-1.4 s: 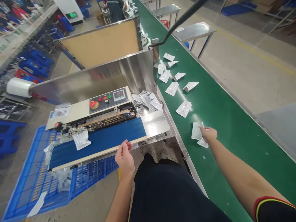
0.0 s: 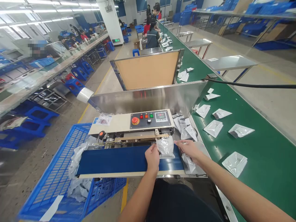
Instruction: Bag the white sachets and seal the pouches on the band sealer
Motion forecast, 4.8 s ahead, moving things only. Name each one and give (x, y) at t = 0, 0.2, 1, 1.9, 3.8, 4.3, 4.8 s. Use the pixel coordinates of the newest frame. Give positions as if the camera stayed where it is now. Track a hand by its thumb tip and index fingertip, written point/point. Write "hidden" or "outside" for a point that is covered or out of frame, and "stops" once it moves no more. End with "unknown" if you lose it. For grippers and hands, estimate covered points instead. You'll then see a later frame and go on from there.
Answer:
white pouch: (165, 147) (129, 157) (129, 157) (129, 157) hidden hidden hidden
white pouch: (189, 163) (185, 168) (181, 151) (145, 147) hidden hidden hidden
white pouch: (234, 163) (234, 163) (234, 163) hidden (146, 149) stops
white pouch: (213, 128) (213, 128) (213, 128) (213, 128) hidden (204, 160) (177, 149)
left hand: (157, 143)/(157, 143) (168, 159)/(167, 156) (175, 143)/(175, 148) (149, 157)/(148, 154) (166, 160)/(166, 157) (194, 154)/(196, 154) (169, 141)/(170, 146)
right hand: (174, 141)/(178, 146) (173, 144)/(174, 146) (185, 144)/(188, 150) unknown

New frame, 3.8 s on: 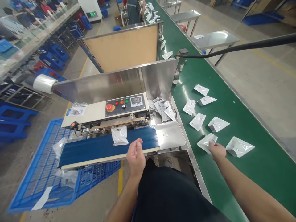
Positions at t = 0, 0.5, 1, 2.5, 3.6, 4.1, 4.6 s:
white pouch: hidden (162, 137) (147, 131) (99, 149) hidden hidden hidden
white pouch: (239, 147) (239, 147) (239, 147) (254, 189) (156, 147) (155, 138) (142, 144)
white pouch: (218, 124) (218, 124) (218, 124) (248, 159) (150, 138) (146, 131) (63, 147)
left hand: (139, 143)/(140, 140) (163, 134)/(166, 133) (146, 125)/(148, 130) (136, 155)/(133, 151) (153, 132)/(157, 131) (147, 123)/(149, 127) (140, 140)/(142, 138)

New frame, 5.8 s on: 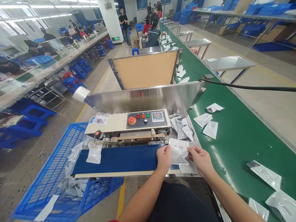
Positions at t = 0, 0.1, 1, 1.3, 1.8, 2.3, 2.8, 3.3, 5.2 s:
white pouch: (179, 151) (178, 151) (149, 152) (149, 152) hidden hidden hidden hidden hidden
white pouch: (261, 196) (261, 196) (261, 196) outside outside outside outside outside (186, 163)
white pouch: (258, 208) (258, 208) (258, 208) (258, 208) outside outside outside outside (183, 160)
white pouch: (282, 205) (282, 205) (282, 205) (282, 205) (282, 205) outside outside outside (173, 152)
white pouch: (265, 175) (265, 175) (265, 175) (265, 175) (265, 175) (265, 175) outside outside (159, 150)
left hand: (170, 143)/(169, 155) (170, 143)/(168, 154) (134, 149)/(132, 145) (168, 155)/(166, 152) (224, 175)/(216, 171) (217, 184)/(207, 180) (208, 185)/(201, 182) (194, 186)/(189, 183) (152, 144)/(152, 145)

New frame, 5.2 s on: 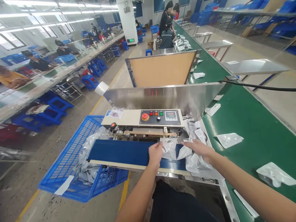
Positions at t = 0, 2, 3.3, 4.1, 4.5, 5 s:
white pouch: (198, 164) (209, 168) (210, 172) (197, 166) (190, 155) (182, 152)
white pouch: (194, 162) (199, 159) (203, 164) (160, 153) stops
white pouch: (185, 152) (184, 149) (125, 145) (125, 145) hidden hidden
left hand: (163, 141)/(162, 143) (179, 143)/(177, 147) (186, 149)/(187, 155) (167, 147)/(165, 145) (186, 150)/(186, 151) (177, 143)/(175, 148)
right hand: (181, 142)/(186, 141) (187, 145)/(194, 147) (193, 152)/(193, 153) (187, 144)/(185, 142) (195, 148)/(191, 146) (212, 148)/(213, 153)

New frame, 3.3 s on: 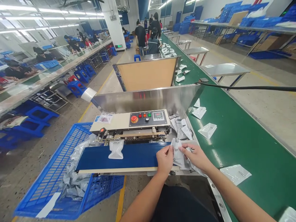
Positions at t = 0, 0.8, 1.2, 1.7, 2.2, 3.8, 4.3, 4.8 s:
white pouch: (195, 164) (184, 160) (177, 151) (171, 149) (178, 148) hidden hidden hidden
white pouch: (178, 153) (141, 147) (141, 147) (141, 147) (141, 147) hidden hidden hidden
left hand: (173, 146)/(175, 151) (156, 146)/(155, 145) (174, 146)/(174, 148) (166, 141)/(165, 146) (171, 141)/(172, 147) (234, 198)/(221, 189) outside/(251, 214) outside/(251, 217)
right hand: (179, 148)/(181, 149) (173, 141)/(172, 139) (180, 143)/(178, 143) (195, 142)/(197, 147) (182, 143)/(184, 145) outside outside outside

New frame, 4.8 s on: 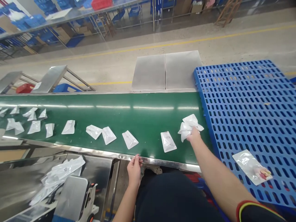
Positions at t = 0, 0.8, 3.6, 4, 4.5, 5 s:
bunch of white pouches: (187, 130) (183, 152) outside (29, 221) outside outside
crumpled white pouch: (191, 122) (183, 154) (49, 199) hidden hidden hidden
white pouch: (168, 141) (173, 144) outside hidden hidden hidden
white pouch: hidden hidden hidden hidden (67, 185) outside
left hand: (139, 155)/(139, 156) (172, 143)/(174, 142) (47, 211)/(61, 202) outside outside outside
right hand: (191, 125)/(189, 126) (184, 155)/(184, 155) (47, 198)/(51, 188) (56, 194)/(54, 178) (49, 190)/(60, 176) outside

